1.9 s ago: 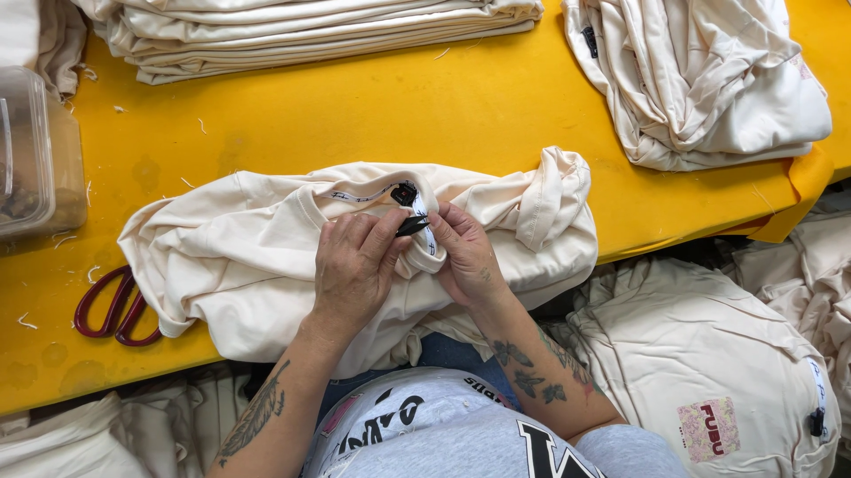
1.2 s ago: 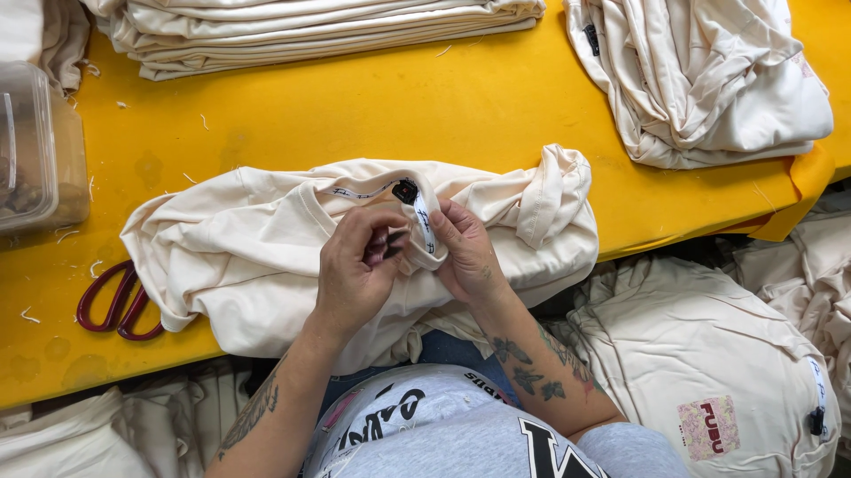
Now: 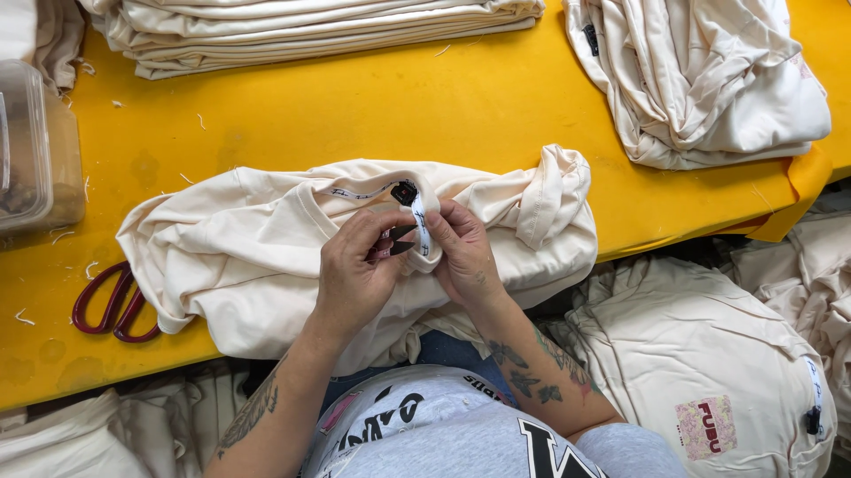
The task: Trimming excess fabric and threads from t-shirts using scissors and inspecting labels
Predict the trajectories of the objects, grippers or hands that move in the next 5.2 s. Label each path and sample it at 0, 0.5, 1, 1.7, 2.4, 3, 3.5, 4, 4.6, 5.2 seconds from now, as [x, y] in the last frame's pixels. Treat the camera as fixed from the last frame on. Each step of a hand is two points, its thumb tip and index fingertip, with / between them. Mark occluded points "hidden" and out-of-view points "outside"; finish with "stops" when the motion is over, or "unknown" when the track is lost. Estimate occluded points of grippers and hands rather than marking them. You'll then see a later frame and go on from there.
small black thread snips: [396, 239] [371, 242] [413, 228] [409, 222] [373, 248] [361, 266] [400, 231] [410, 225] [414, 225] [349, 195]
left hand: [418, 230]/[418, 215] [394, 232]/[394, 222] [416, 243]/[417, 203] [405, 234]/[414, 207] [404, 234]/[404, 231] [411, 273]/[410, 269] [399, 249]/[398, 206] [408, 238]/[411, 206] [409, 238]/[416, 209] [356, 218]/[341, 181]
right hand: [430, 212]/[424, 211] [426, 212]/[420, 213] [439, 208]/[430, 207] [434, 211]/[426, 211] [418, 219]/[415, 214] [432, 212]/[426, 211] [440, 207]/[431, 205] [440, 208]/[431, 204] [438, 210]/[429, 209] [464, 204]/[440, 200]

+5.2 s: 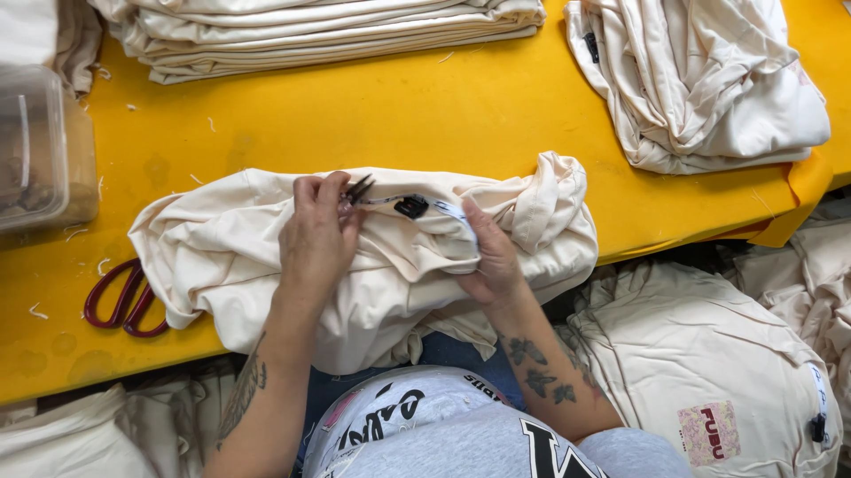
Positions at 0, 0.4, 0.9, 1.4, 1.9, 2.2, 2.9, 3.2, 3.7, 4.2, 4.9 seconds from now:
small black thread snips: [354, 194] [294, 171] [345, 218] [380, 232] [415, 246] [435, 258] [408, 247] [410, 247] [409, 261] [409, 261] [406, 238]
left hand: [360, 216]/[346, 180] [310, 184]/[310, 177] [375, 210]/[374, 202] [463, 377]/[467, 382] [422, 254]/[428, 234] [430, 249]/[432, 242] [399, 258]/[411, 231] [395, 258]/[416, 233] [393, 257]/[406, 250] [393, 262]/[395, 257] [405, 251]/[417, 225]
right hand: [465, 203]/[442, 199] [515, 201]/[501, 181] [459, 230]/[458, 195] [458, 227]/[456, 189] [451, 244]/[459, 185] [447, 243]/[464, 180] [439, 243]/[454, 185] [444, 243]/[456, 190] [434, 255]/[435, 208] [432, 257]/[429, 214] [434, 255]/[425, 217]

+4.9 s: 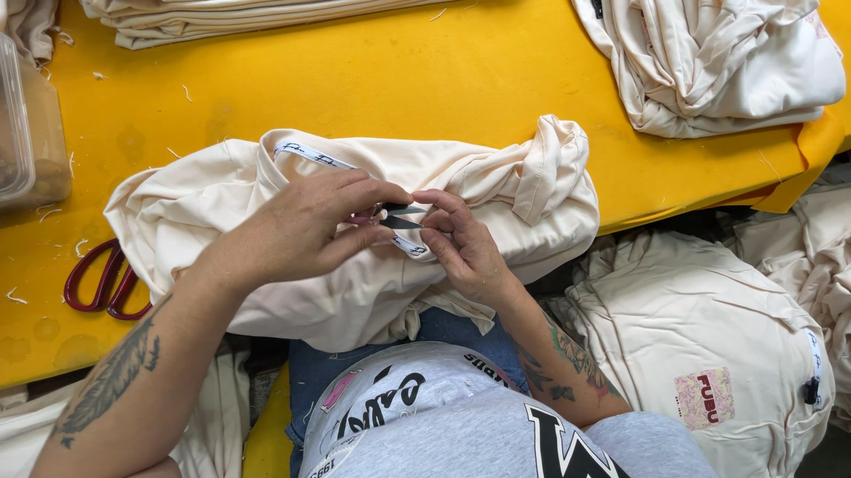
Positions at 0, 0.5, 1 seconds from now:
small black thread snips: [396, 216] [400, 225] [404, 232]
left hand: [395, 231]/[407, 202] [404, 269]/[410, 283] [410, 239]/[423, 220]
right hand: [427, 233]/[416, 193] [434, 227]/[425, 187] [436, 228]/[434, 184]

